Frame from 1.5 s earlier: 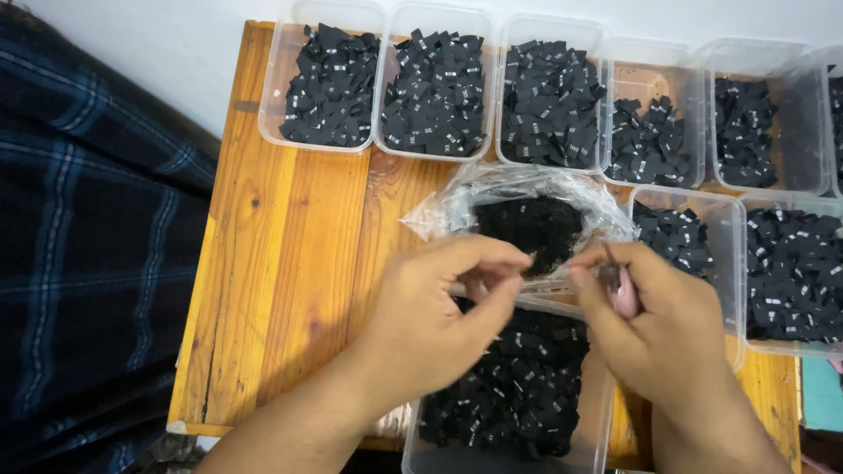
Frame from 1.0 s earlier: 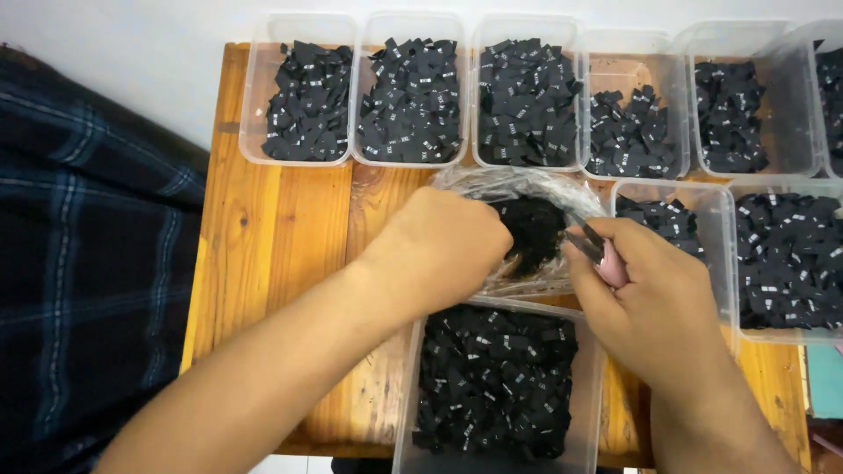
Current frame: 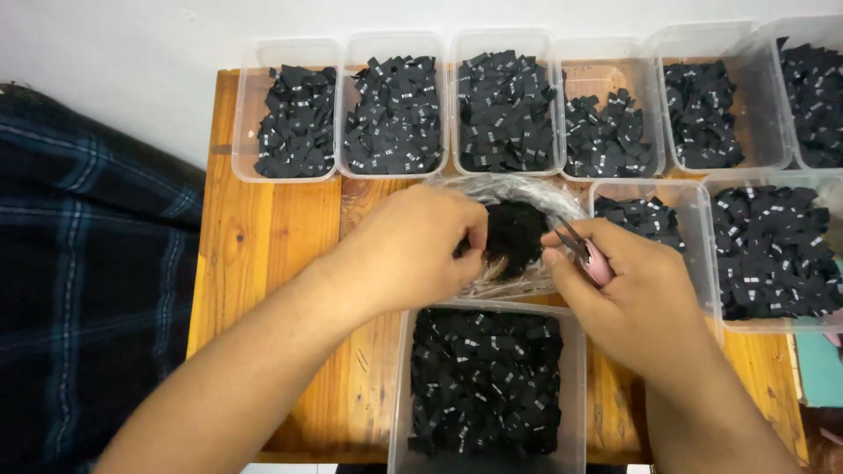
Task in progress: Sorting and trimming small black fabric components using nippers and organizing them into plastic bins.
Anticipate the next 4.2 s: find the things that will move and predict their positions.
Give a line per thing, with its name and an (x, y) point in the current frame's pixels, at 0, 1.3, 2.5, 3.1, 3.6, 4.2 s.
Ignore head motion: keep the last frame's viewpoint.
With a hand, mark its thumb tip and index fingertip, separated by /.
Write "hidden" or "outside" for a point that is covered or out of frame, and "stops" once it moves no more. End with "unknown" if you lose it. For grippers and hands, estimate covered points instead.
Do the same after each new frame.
pink-handled thread nippers: (589, 257) (578, 261) (555, 268) (584, 284) (602, 270) outside
small black fabric label: (462, 246) (512, 267) (486, 255) (513, 283) (520, 279) (826, 190)
left hand: (474, 255)/(474, 256) (502, 272)/(506, 256) (480, 269)/(489, 249) (499, 300)/(502, 279) (490, 290)/(500, 265) (511, 290)/(510, 272)
right hand: (556, 256)/(550, 244) (531, 266)/(519, 263) (556, 275)/(536, 271) (533, 282)/(527, 273) (548, 265)/(545, 275) (834, 198)/(829, 217)

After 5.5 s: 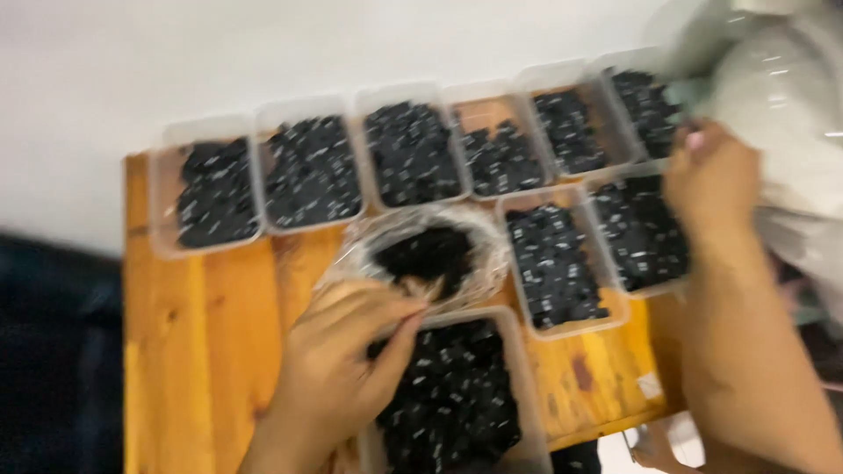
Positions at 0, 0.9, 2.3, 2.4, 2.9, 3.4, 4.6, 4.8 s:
pink-handled thread nippers: (694, 140) (550, 240) (511, 283) (512, 283) (512, 285) (518, 265) (512, 271) (510, 275)
small black fabric label: hidden hidden (446, 301) (444, 299) (448, 304) (445, 274) (444, 286) (447, 289)
left hand: (414, 312)/(424, 309) (405, 383)/(412, 396) (439, 318)/(421, 261) (432, 312)/(417, 262) (437, 321)/(425, 256) (427, 292)/(423, 252) (434, 293)/(438, 277) (434, 294)/(441, 283)
right hand: (689, 136)/(687, 133) (504, 233)/(486, 218) (463, 293)/(459, 292) (464, 293)/(460, 290) (463, 301)/(464, 296) (466, 272)/(469, 264) (461, 283)/(464, 280) (463, 287)/(463, 284)

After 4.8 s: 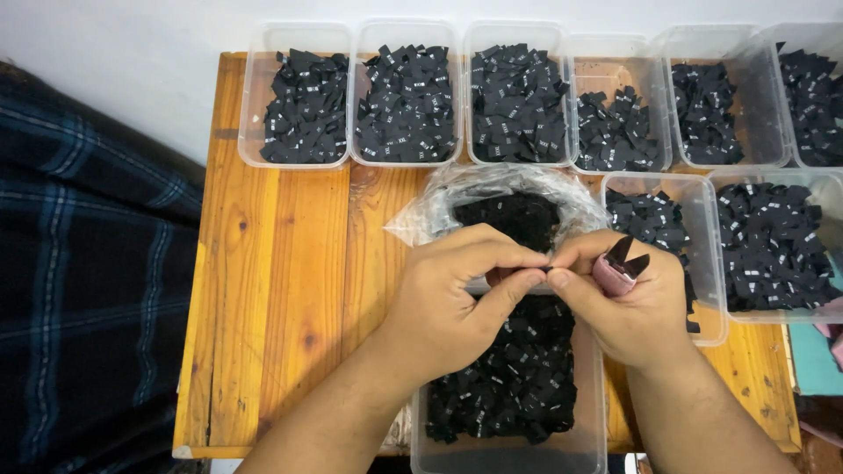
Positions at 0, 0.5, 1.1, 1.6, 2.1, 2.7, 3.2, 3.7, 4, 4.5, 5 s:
pink-handled thread nippers: (616, 270) (618, 272) (565, 290) (552, 308) (548, 311) (548, 309) (554, 298) (547, 295) stops
small black fabric label: (544, 269) (545, 272) (516, 265) (523, 289) (523, 292) (523, 292) (515, 279) stops
left hand: (540, 273)/(550, 262) (535, 273)/(540, 276) (505, 269)/(513, 268) (513, 293)/(520, 288) (516, 292)/(522, 298) (517, 293)/(522, 299) (504, 284)/(509, 276) (507, 278)/(512, 274) (510, 283)/(515, 279) stops
right hand: (554, 270)/(555, 267) (556, 273)/(556, 271) (570, 302)/(544, 295) (555, 322)/(528, 317) (554, 327)/(524, 319) (555, 321)/(532, 324) (561, 304)/(543, 317) (554, 308)/(534, 311) (554, 305)/(534, 311) (554, 307)/(535, 315) (554, 308)/(526, 305)

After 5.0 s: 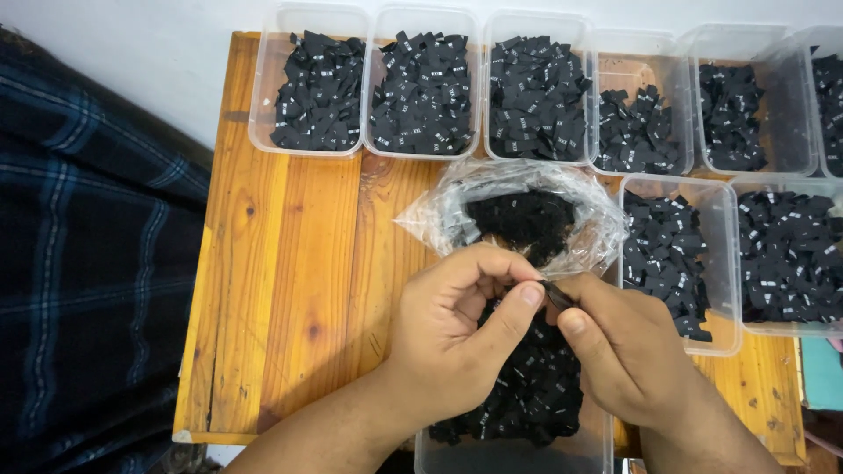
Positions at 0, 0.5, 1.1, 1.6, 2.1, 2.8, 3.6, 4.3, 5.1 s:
right hand: (572, 312)/(541, 307) (571, 313)/(544, 315) (568, 311)/(550, 322) stops

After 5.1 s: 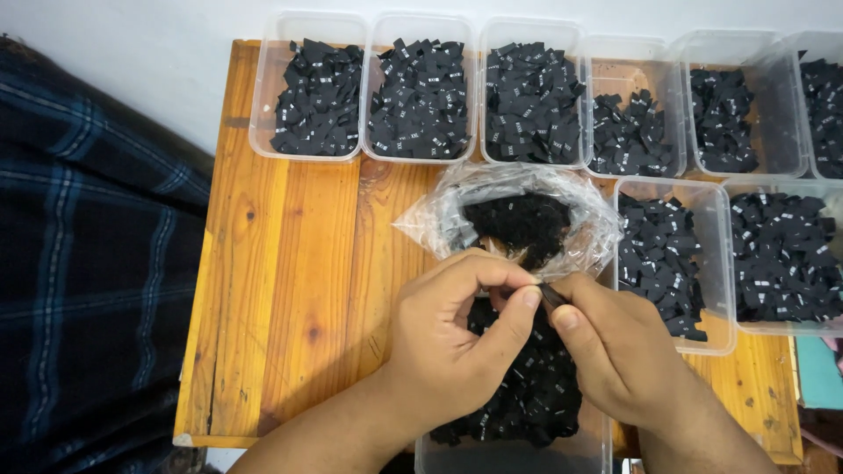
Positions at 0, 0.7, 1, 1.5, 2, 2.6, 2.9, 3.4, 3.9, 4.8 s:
pink-handled thread nippers: (555, 299) (553, 299) (552, 298) (543, 284) (600, 273) (620, 283) (622, 281) (622, 303) (607, 315) (620, 305)
small black fabric label: (539, 286) (540, 286) (539, 286) (529, 271) (526, 255) (545, 280) (551, 288) (546, 293) (550, 291) (551, 300)
left hand: (532, 289)/(534, 292) (533, 291)/(537, 294) (533, 291)/(537, 290) (522, 274)/(529, 279) (525, 268)/(529, 257) (548, 294)/(550, 253) (554, 300)/(552, 251) (545, 299)/(546, 247) (554, 304)/(548, 235) (547, 309)/(549, 239)
right hand: (563, 309)/(548, 319) (564, 310)/(547, 320) (560, 309)/(544, 317) (549, 295)/(565, 328) (608, 278)/(570, 304) (569, 281)/(564, 278) (573, 284)/(572, 281) (565, 300)/(564, 297) (549, 308)/(557, 317) (563, 300)/(564, 303)

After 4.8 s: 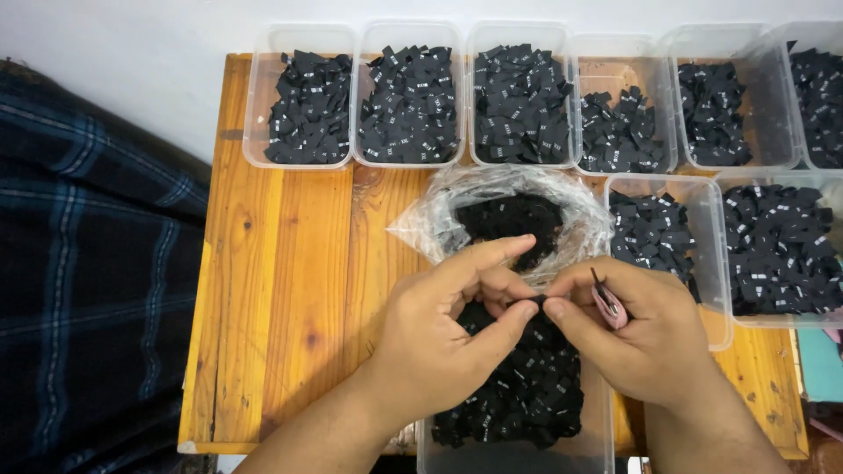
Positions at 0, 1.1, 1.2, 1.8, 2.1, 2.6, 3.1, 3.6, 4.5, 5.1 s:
pink-handled thread nippers: (607, 303) (564, 299) (561, 299) (557, 300) (557, 300) (555, 300) (573, 285) (576, 284) (684, 272) (830, 235)
small black fabric label: (537, 300) (520, 282) (523, 283) (526, 288) (525, 289) (525, 291) (513, 267) (505, 257) (603, 255) hidden
left hand: (530, 309)/(530, 240) (512, 285)/(515, 281) (514, 286)/(518, 283) (520, 291)/(525, 294) (519, 292)/(526, 291) (518, 293)/(525, 295) (507, 282)/(517, 258) (496, 275)/(502, 238) (513, 283)/(522, 247) (490, 323)/(492, 338)
right hand: (552, 300)/(552, 302) (554, 312)/(538, 293) (553, 313)/(535, 293) (549, 312)/(529, 296) (548, 312)/(529, 297) (547, 309)/(541, 313) (558, 298)/(557, 258) (560, 296)/(551, 235) (629, 259)/(629, 252) (784, 223)/(803, 222)

